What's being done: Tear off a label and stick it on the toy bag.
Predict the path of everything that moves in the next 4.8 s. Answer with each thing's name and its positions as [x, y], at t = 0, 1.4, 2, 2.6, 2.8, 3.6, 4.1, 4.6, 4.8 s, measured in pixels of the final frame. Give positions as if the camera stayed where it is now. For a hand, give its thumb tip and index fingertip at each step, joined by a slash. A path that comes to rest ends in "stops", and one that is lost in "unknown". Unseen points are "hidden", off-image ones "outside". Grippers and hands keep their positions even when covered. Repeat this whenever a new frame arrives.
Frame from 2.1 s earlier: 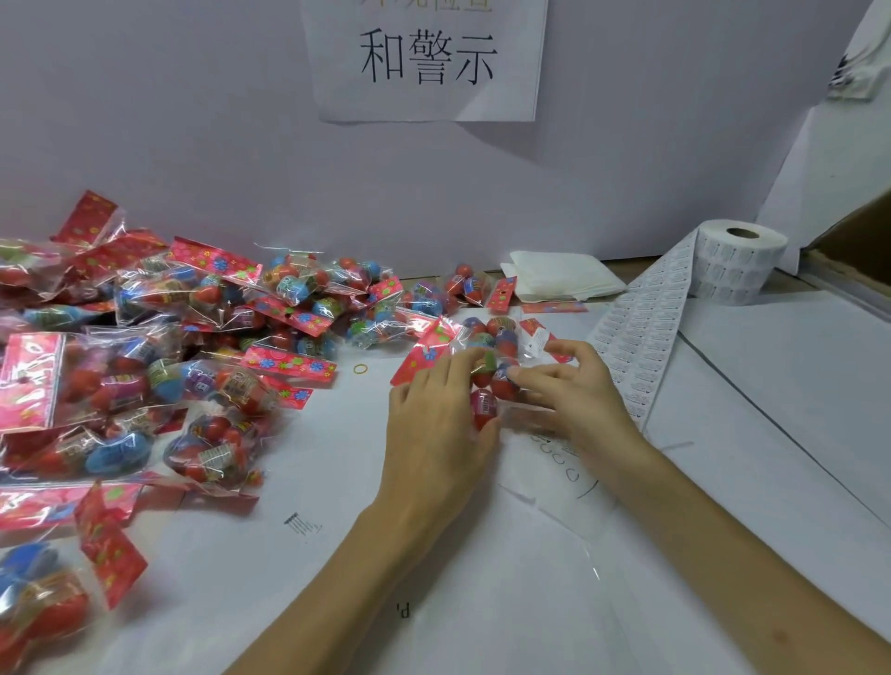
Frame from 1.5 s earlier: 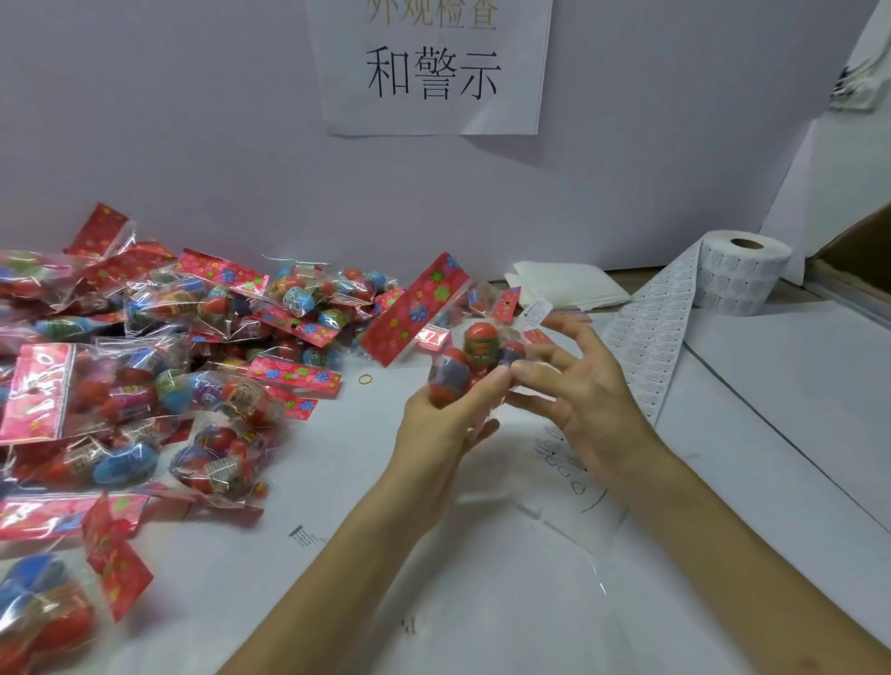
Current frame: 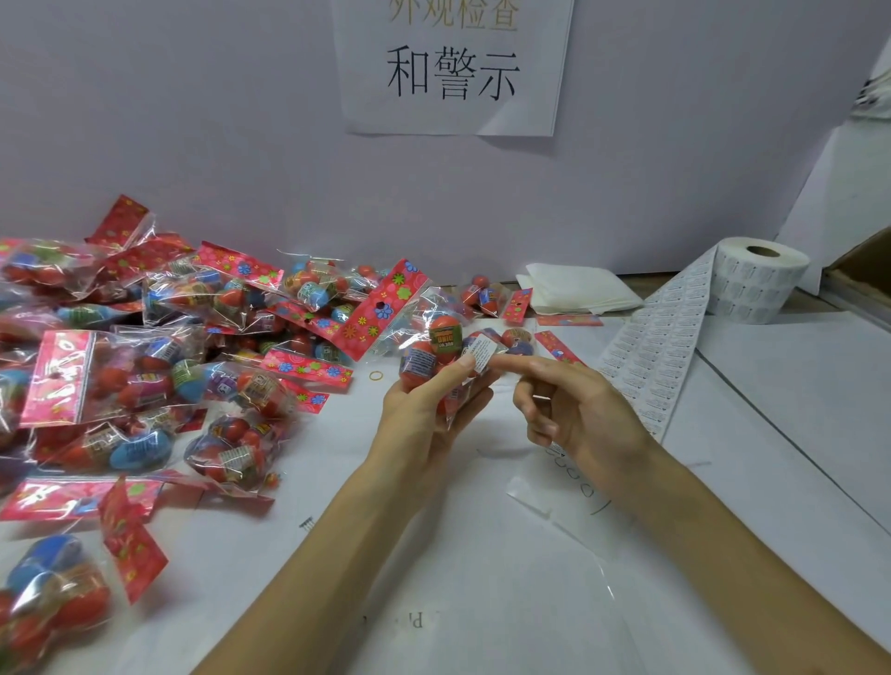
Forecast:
clear bag of toy eggs with red header: [422, 341] [470, 350] [468, 353] [472, 363] [470, 365] [475, 359] [484, 362] [436, 359] [435, 367]
small white label: [482, 352] [523, 381] [520, 382] [520, 387] [517, 387] [523, 392] [524, 404] [520, 400] [518, 398]
left hand: [473, 358]/[477, 343] [510, 383]/[517, 370] [510, 383]/[518, 369] [511, 388]/[516, 378] [504, 386]/[516, 375] [512, 391]/[517, 377] [518, 410]/[520, 387] [474, 374]/[491, 367] [476, 380]/[491, 379]
right hand: [527, 359]/[484, 360] [532, 356]/[524, 372] [519, 362]/[524, 376] [499, 400]/[511, 379] [511, 399]/[512, 378] [523, 377]/[526, 387] [524, 379]/[529, 387] [495, 399]/[479, 358] [498, 399]/[477, 367]

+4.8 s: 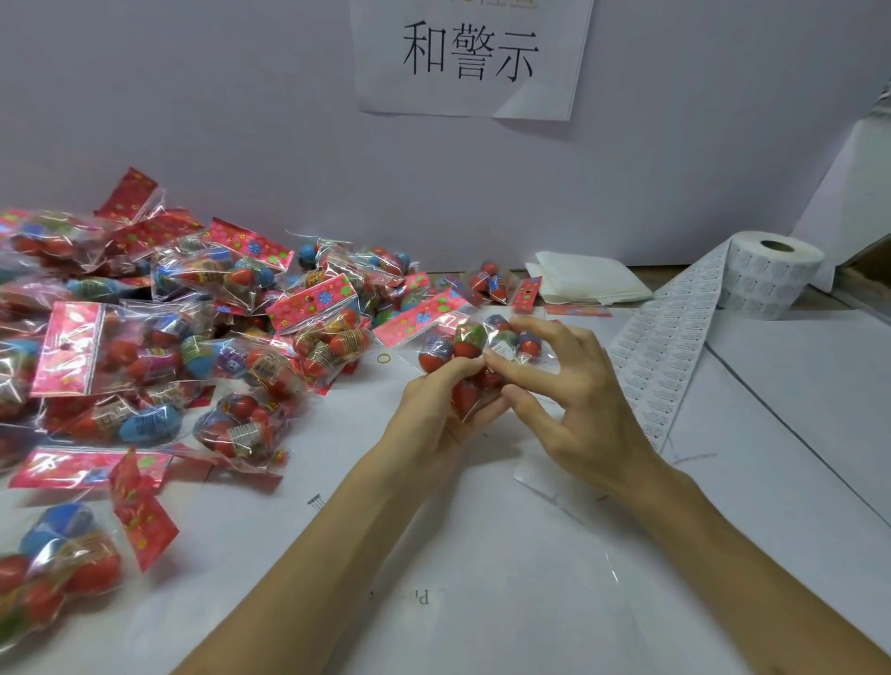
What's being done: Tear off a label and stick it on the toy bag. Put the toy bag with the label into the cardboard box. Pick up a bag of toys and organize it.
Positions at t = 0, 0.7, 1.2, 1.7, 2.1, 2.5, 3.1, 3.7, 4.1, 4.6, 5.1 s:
clear bag of toy eggs with red header: [448, 348] [488, 340] [530, 353] [537, 348] [522, 380] [527, 379] [569, 366] outside hidden hidden hidden
small white label: [528, 384] [522, 378] [540, 364] hidden hidden hidden hidden hidden hidden hidden hidden
clear bag of toy eggs with red header: [518, 341] [518, 341] [518, 341] [518, 341] [518, 341] [518, 341] [518, 341] [518, 341] [518, 341] [526, 322] [512, 327]
left hand: [486, 365]/[502, 364] [529, 372]/[522, 357] [533, 359]/[545, 383] [493, 330]/[521, 355] [501, 399]/[496, 360] [500, 358]/[499, 356] [480, 338]/[498, 358] [472, 367]/[495, 389] [480, 380]/[498, 391] [473, 388]/[494, 387] [478, 332]/[485, 338]
right hand: [508, 383]/[488, 352] [528, 355]/[524, 367] [569, 320]/[524, 319] [553, 345]/[539, 352] [531, 368]/[524, 342] [535, 363]/[526, 346] [575, 359]/[560, 355] [821, 329]/[798, 328] [567, 354]/[557, 354] [524, 350]/[509, 321] [525, 346]/[497, 346]

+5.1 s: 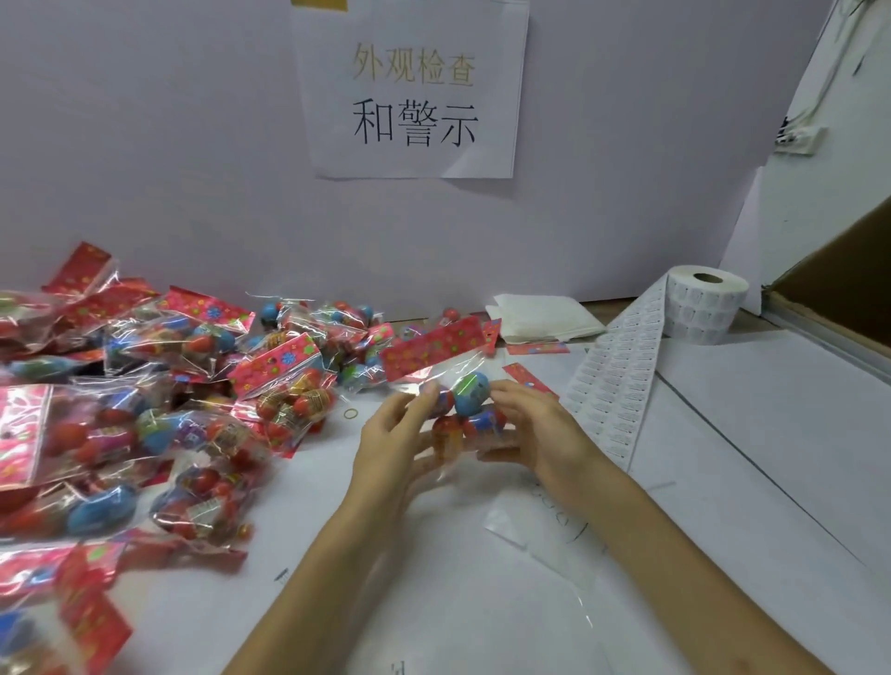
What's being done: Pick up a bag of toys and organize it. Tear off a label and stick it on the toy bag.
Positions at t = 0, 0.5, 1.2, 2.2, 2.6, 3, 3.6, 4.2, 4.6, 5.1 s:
clear bag of toy eggs with red header: [459, 397] [461, 432] [469, 426] [438, 419] [396, 400] [418, 445] stops
roll of white labels with trailing strip: [638, 342] [638, 342] [638, 342] [638, 342] [638, 342] [641, 340] [630, 347] [625, 342] [613, 349] [615, 352]
left hand: [439, 386]/[447, 389] [444, 407]/[458, 410] [454, 404]/[458, 412] [410, 390]/[419, 389] [378, 385]/[380, 387] [400, 403]/[360, 372] [500, 480]/[476, 440] [488, 426]/[454, 380] [503, 417]/[498, 425] [483, 441]/[498, 440]
right hand: [486, 394]/[459, 395] [464, 411]/[480, 426] [471, 388]/[481, 417] [470, 414]/[468, 420] [501, 381]/[502, 386] [534, 495]/[498, 457] [511, 506]/[491, 450] [509, 414]/[513, 412] [488, 433]/[490, 423] [495, 444]/[504, 423]

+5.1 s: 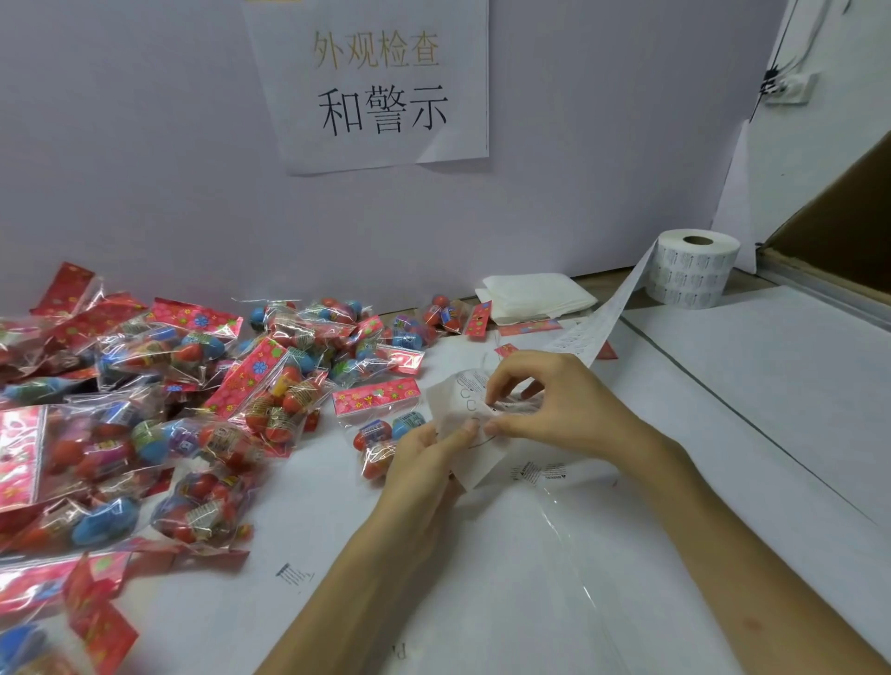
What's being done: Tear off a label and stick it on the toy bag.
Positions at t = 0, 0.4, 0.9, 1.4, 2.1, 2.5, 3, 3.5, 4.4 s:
clear bag of toy eggs with red header: [384, 429] [384, 429] [384, 429] [384, 429] [384, 429] [382, 430] [390, 388] [394, 382] [341, 360]
small white label: hidden hidden [530, 341] [476, 368] [479, 380] [463, 363] [461, 357] [463, 340] [417, 372]
roll of white labels with trailing strip: [601, 323] [606, 322] [624, 310] stops
left hand: [474, 424]/[489, 421] [481, 426]/[494, 411] [533, 438]/[612, 525] [440, 370]/[496, 367] [435, 370]/[450, 355] [371, 386]/[343, 397] [400, 388]/[346, 358] [424, 400]/[420, 382] [394, 373]/[391, 360]
right hand: [486, 426]/[492, 404] [495, 399]/[497, 398] [528, 340]/[530, 343] [483, 381]/[480, 369] [483, 372]/[493, 379] [469, 402]/[464, 365] [441, 405]/[467, 357] [455, 386]/[470, 342] [450, 396]/[420, 373]

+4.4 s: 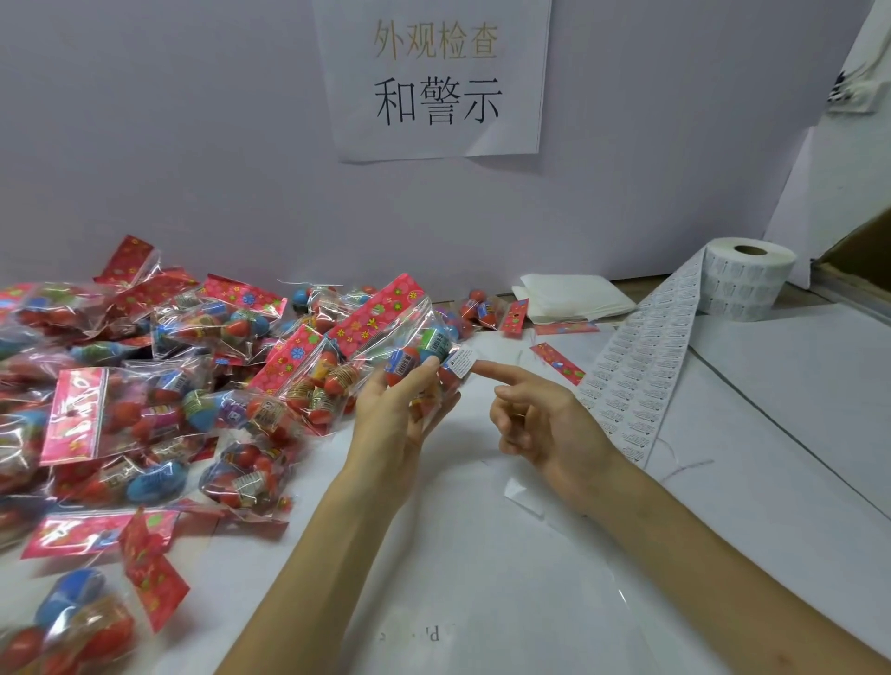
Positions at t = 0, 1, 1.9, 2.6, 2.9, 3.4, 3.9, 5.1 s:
clear bag of toy eggs with red header: [408, 341] [395, 344] [394, 349] [393, 348] [391, 348] [385, 346] [406, 347] [450, 362]
small white label: [461, 362] [457, 362] [451, 364] [452, 363] [447, 363] [443, 364] [456, 369] [493, 390]
left hand: [437, 362]/[432, 349] [443, 365]/[425, 350] [430, 356]/[417, 345] [439, 365]/[421, 351] [433, 364]/[414, 350] [429, 363]/[408, 350] [446, 369]/[418, 351] [479, 382]/[461, 360]
right hand: [492, 389]/[464, 363] [485, 396]/[462, 361] [487, 401]/[457, 365] [483, 403]/[454, 367] [479, 403]/[450, 366] [473, 403]/[448, 370] [504, 367]/[499, 368] [501, 377]/[494, 389]

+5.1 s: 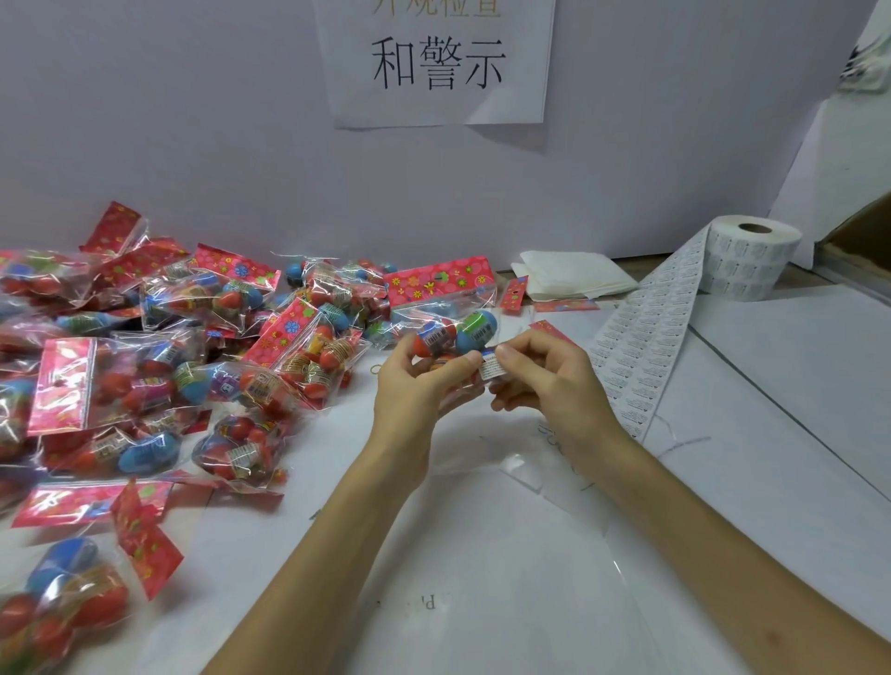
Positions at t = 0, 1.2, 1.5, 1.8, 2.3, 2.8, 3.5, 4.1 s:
clear bag of toy eggs with red header: [450, 327] [446, 327] [447, 327] [446, 326] [442, 327] [462, 328] [503, 356] [473, 354]
small white label: [491, 365] [494, 359] [491, 359] [490, 358] [473, 363] hidden hidden hidden
left hand: [477, 356]/[460, 334] [474, 356]/[458, 338] [479, 357]/[460, 340] [476, 357]/[460, 340] [463, 357]/[420, 350] [460, 359]/[469, 345] [510, 374]/[498, 356] [476, 348]/[474, 345]
right hand: [500, 351]/[493, 364] [476, 368]/[493, 356] [493, 349]/[498, 358] [502, 346]/[497, 359] [478, 370]/[481, 345] [499, 355]/[491, 325] [513, 339]/[518, 352] [487, 352]/[485, 352]

